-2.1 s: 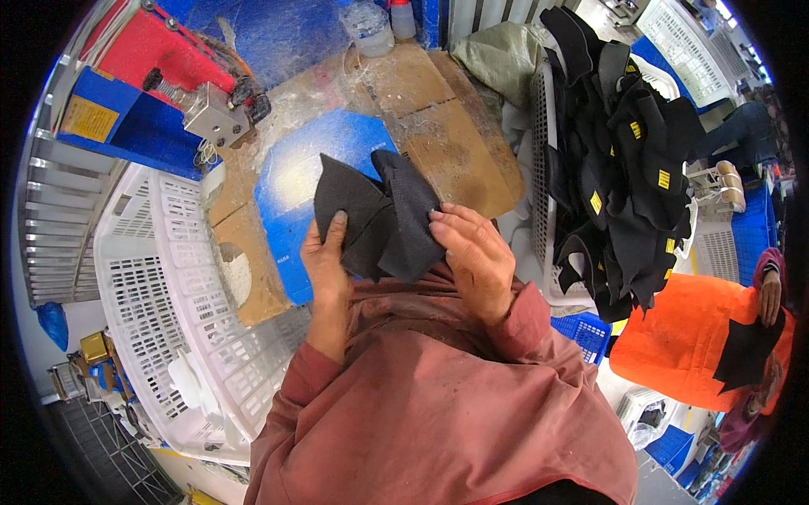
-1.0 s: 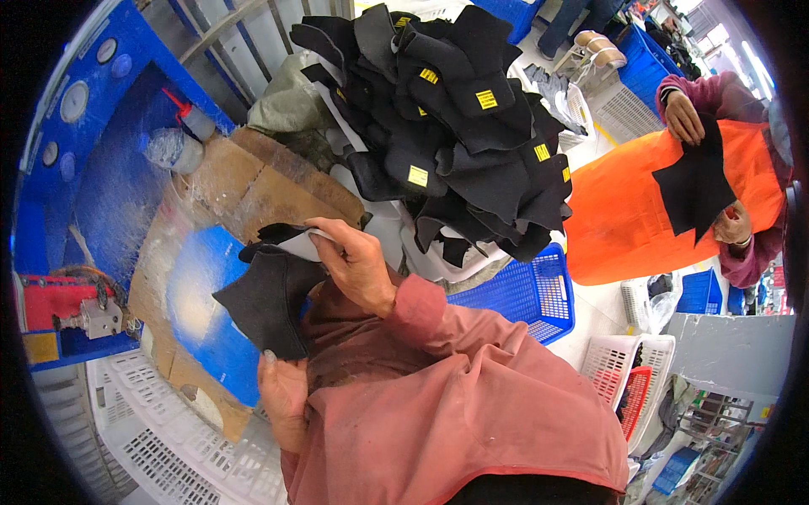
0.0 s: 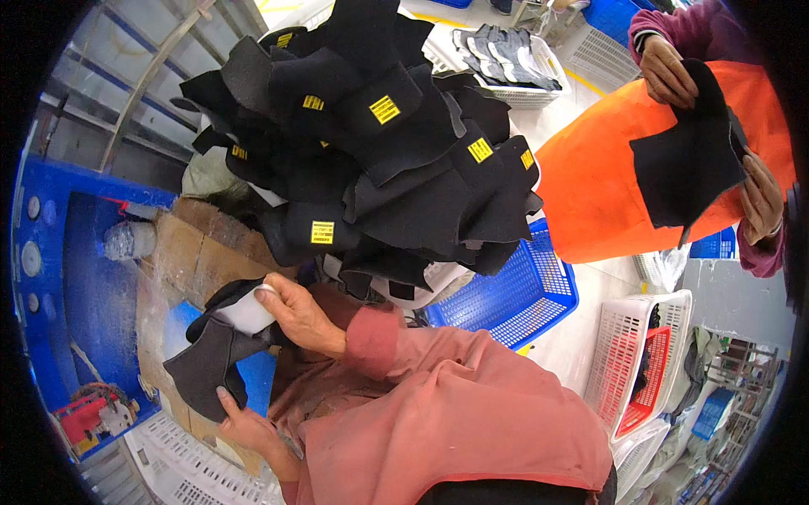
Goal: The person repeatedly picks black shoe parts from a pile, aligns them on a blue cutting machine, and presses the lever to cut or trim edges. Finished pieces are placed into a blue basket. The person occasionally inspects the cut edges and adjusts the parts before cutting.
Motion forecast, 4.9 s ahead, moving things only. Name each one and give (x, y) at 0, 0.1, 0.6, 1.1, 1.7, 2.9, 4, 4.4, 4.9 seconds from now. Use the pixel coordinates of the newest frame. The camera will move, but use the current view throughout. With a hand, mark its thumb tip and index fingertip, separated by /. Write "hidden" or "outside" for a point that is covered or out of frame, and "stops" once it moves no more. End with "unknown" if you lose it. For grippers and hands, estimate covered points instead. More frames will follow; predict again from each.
black shoe upper with yellow label and white padding: (222, 346) (216, 343) (223, 362) (235, 365) (213, 401) (188, 406) (189, 399) (178, 386) (180, 372)
left hand: (215, 392)/(242, 416) (209, 389)/(233, 407) (210, 407)/(211, 398) (224, 418)/(217, 407) (220, 432)/(215, 414) (196, 441)/(192, 433) (192, 442)/(189, 432) (185, 431)/(181, 421) (188, 414)/(186, 403)
right hand: (259, 294)/(260, 299) (256, 292)/(259, 298) (235, 293)/(225, 297) (231, 312)/(233, 320) (181, 353)/(189, 360) (146, 362)/(157, 360) (145, 345)/(152, 343) (140, 327)/(148, 324) (140, 316)/(149, 315)

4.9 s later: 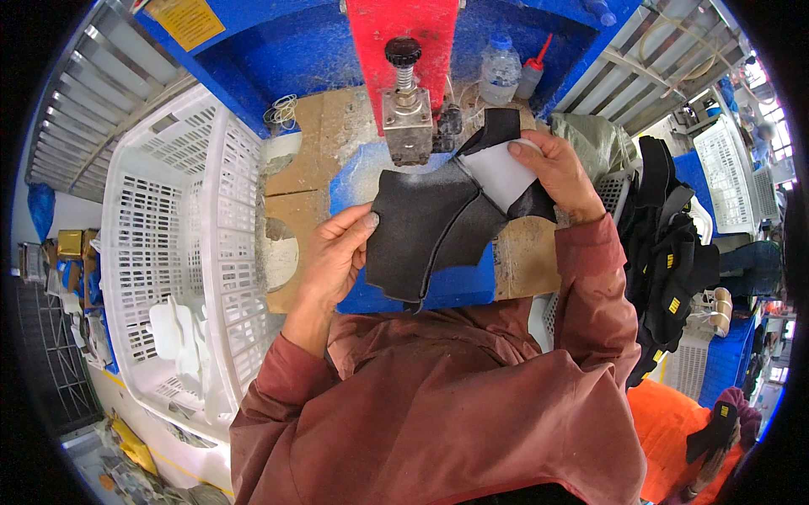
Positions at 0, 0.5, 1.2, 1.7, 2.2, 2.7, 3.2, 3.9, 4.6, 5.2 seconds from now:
black shoe upper with yellow label and white padding: (451, 208) (455, 203) (462, 168) (476, 124) (473, 140) (408, 207) (385, 208) (374, 165) (429, 172) (455, 164)
left hand: (368, 219)/(376, 209) (377, 219)/(386, 209) (374, 172)/(385, 166) (377, 133)/(386, 126) (346, 158)/(354, 151) (325, 226)/(323, 209) (287, 214)/(286, 196) (291, 139)/(295, 128) (340, 101)/(348, 91) (364, 99)/(375, 92)
right hand: (513, 146)/(505, 153) (523, 144)/(514, 148) (536, 118)/(532, 123) (548, 91)/(539, 95) (542, 112)/(533, 118) (497, 177)/(492, 183) (479, 192)/(469, 179) (484, 146)/(469, 141) (529, 159)/(523, 153) (539, 170)/(533, 159)

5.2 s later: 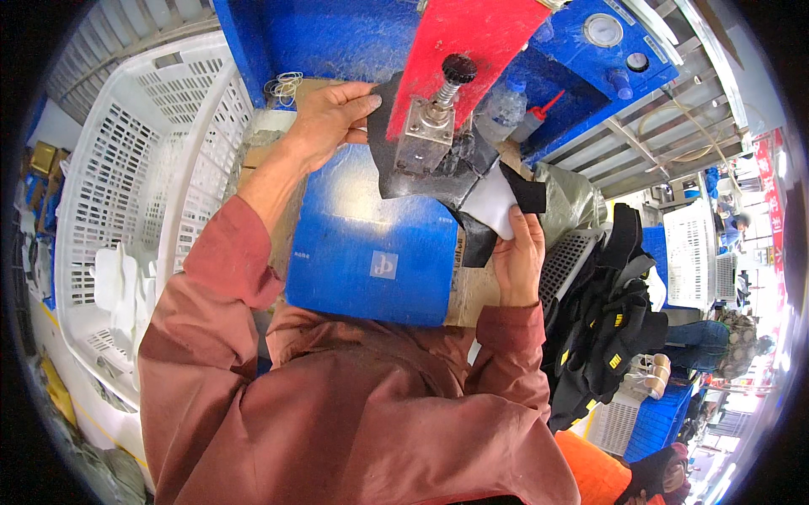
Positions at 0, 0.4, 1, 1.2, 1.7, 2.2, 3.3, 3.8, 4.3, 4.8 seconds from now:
black shoe upper with yellow label and white padding: (442, 186) (439, 190) (440, 221) (440, 236) (439, 253) (452, 202) (535, 332) (504, 350) (514, 349) (513, 361)
left hand: (377, 98)/(388, 94) (382, 107)/(389, 103) (384, 155)/(395, 150) (383, 174)/(397, 170) (381, 203)/(396, 195) (379, 132)/(393, 126) (384, 296)/(398, 303) (468, 297)/(478, 294) (496, 309)/(506, 282) (510, 334)/(526, 309)
right hand: (518, 211)/(515, 200) (513, 218)/(510, 209) (515, 250)/(511, 253) (514, 262)/(510, 267) (512, 270)/(510, 278) (523, 229)/(521, 224) (543, 365)/(549, 365) (497, 417)/(508, 414) (503, 391)/(539, 387) (523, 394)/(526, 370)

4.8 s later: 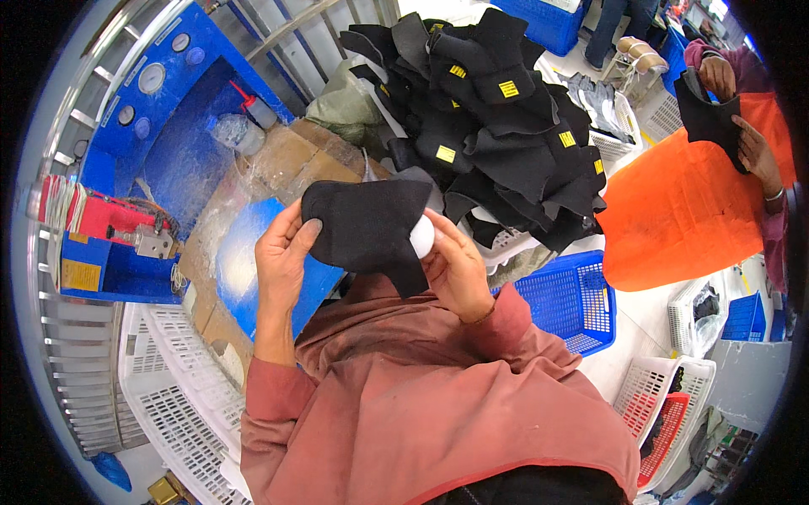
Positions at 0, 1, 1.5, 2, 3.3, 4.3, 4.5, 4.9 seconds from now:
black shoe upper with yellow label and white padding: (369, 227) (416, 233) (375, 227) (352, 226) (361, 197) (370, 220) (330, 205) (327, 205)
left hand: (315, 224)/(312, 197) (345, 267)/(348, 244) (352, 282)/(344, 252) (347, 269)/(348, 249) (310, 251)/(327, 230) (336, 242)/(330, 226) (309, 234)/(296, 220) (274, 229)/(268, 213)
right hand: (439, 229)/(416, 212) (406, 289)/(374, 270) (391, 267)/(369, 251) (396, 269)/(378, 258) (411, 266)/(377, 251) (414, 214)/(418, 183) (375, 229)/(391, 178) (375, 202)/(364, 198)

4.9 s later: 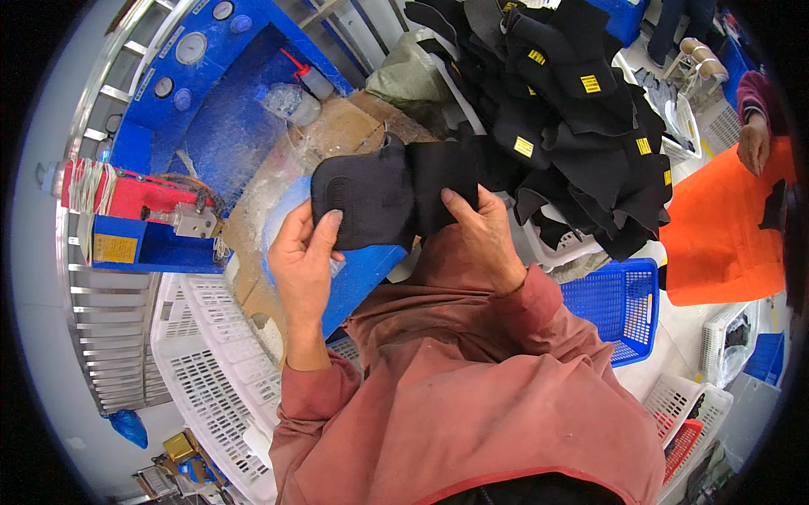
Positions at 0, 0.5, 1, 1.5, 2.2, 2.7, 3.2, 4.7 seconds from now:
black shoe upper with yellow label and white padding: (394, 192) (344, 212) (361, 238) (376, 192) (373, 235) (381, 242) (412, 235) (394, 228)
left hand: (333, 215)/(326, 196) (352, 226)/(363, 206) (367, 264)/(374, 243) (331, 235)/(326, 217) (310, 238)/(299, 223) (304, 242)/(310, 192) (374, 231)/(336, 195) (348, 182)/(344, 141)
right hand: (447, 192)/(434, 186) (389, 267)/(363, 249) (419, 306)/(397, 292) (426, 282)/(405, 268) (427, 292)/(395, 272) (419, 286)/(399, 271) (408, 294)/(392, 264) (579, 137)/(586, 121)

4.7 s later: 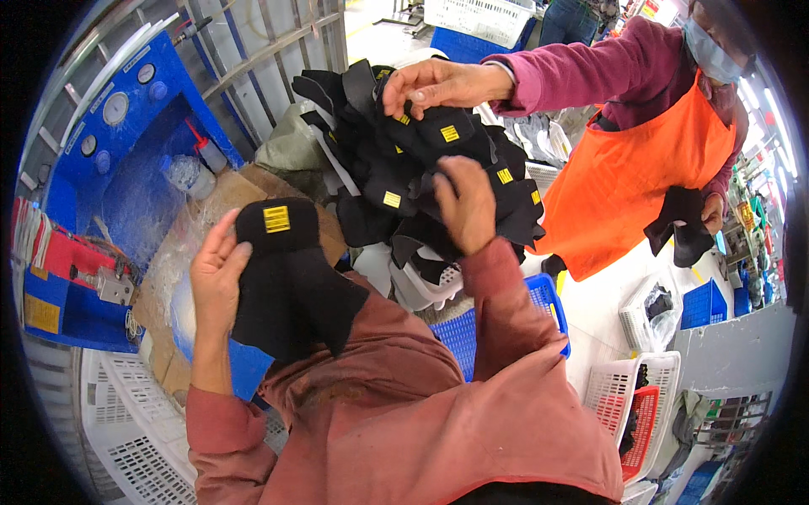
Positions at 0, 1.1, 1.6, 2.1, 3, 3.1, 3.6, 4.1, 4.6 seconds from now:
black shoe upper with yellow label and white padding: (288, 284) (358, 251) (361, 226) (348, 206) (305, 185) (305, 184) (283, 187) (323, 158) (404, 125)
black shoe upper with yellow label: (445, 124) (407, 136) (420, 167) (419, 155) (384, 164) (383, 164) (366, 171) (386, 158) (378, 158)
left hand: (245, 246)/(240, 209) (336, 206)/(340, 171) (362, 178)/(369, 112) (345, 159)/(343, 121) (283, 138)/(282, 110) (281, 136)/(279, 110) (260, 139)/(255, 114) (286, 112)/(283, 88) (370, 49)/(366, 27)
right hand: (439, 181)/(443, 166) (433, 134)/(428, 123) (379, 154)/(361, 145) (379, 122)/(365, 116) (388, 125)/(391, 138) (388, 125)/(391, 139) (366, 125)/(373, 139) (371, 129)/(369, 139) (447, 109)/(447, 119)

